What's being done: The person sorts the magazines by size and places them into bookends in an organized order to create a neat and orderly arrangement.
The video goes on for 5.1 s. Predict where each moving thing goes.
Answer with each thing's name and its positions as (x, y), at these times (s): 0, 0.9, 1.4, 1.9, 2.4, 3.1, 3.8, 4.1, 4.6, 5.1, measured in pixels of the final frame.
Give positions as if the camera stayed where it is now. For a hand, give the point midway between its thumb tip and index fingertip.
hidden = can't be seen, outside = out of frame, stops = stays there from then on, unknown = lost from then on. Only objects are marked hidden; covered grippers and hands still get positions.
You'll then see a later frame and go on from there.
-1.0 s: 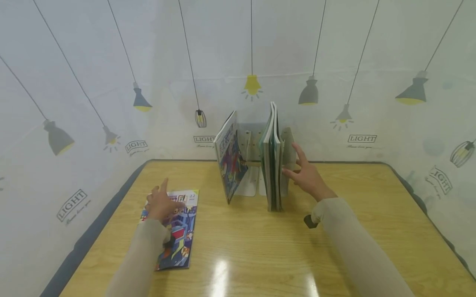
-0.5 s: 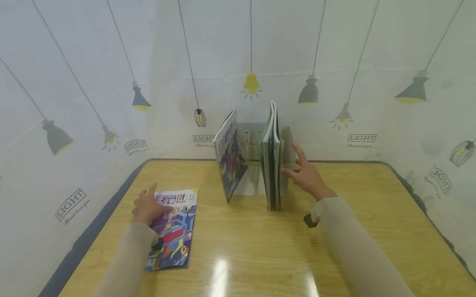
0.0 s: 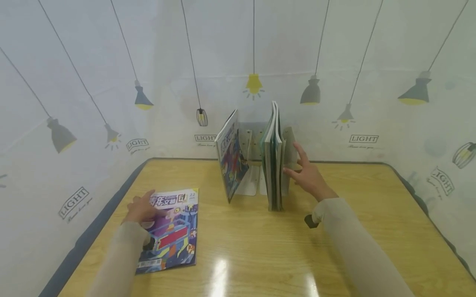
purple illustrated magazine: (168, 229) (173, 233) (173, 228) (176, 225) (181, 222) (194, 210) (204, 198) (207, 193) (215, 186) (221, 180)
left hand: (165, 200) (162, 204) (164, 198) (169, 194) (174, 190) (183, 178) (187, 173) (188, 172) (195, 170) (204, 172)

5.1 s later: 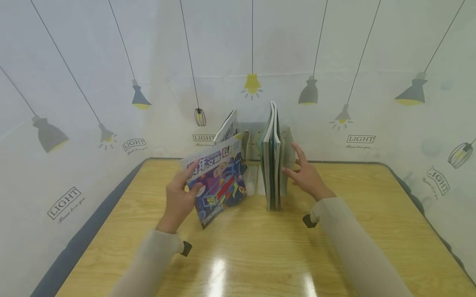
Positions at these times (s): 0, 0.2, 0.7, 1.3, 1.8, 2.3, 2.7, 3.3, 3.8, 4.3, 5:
purple illustrated magazine: (219, 180) (220, 179) (224, 176) (227, 173) (229, 172) (229, 170) (229, 171) (230, 165) (232, 162) stops
left hand: (203, 172) (204, 172) (208, 171) (213, 170) (218, 167) (218, 169) (217, 171) (219, 168) (221, 164) (223, 162) (224, 160)

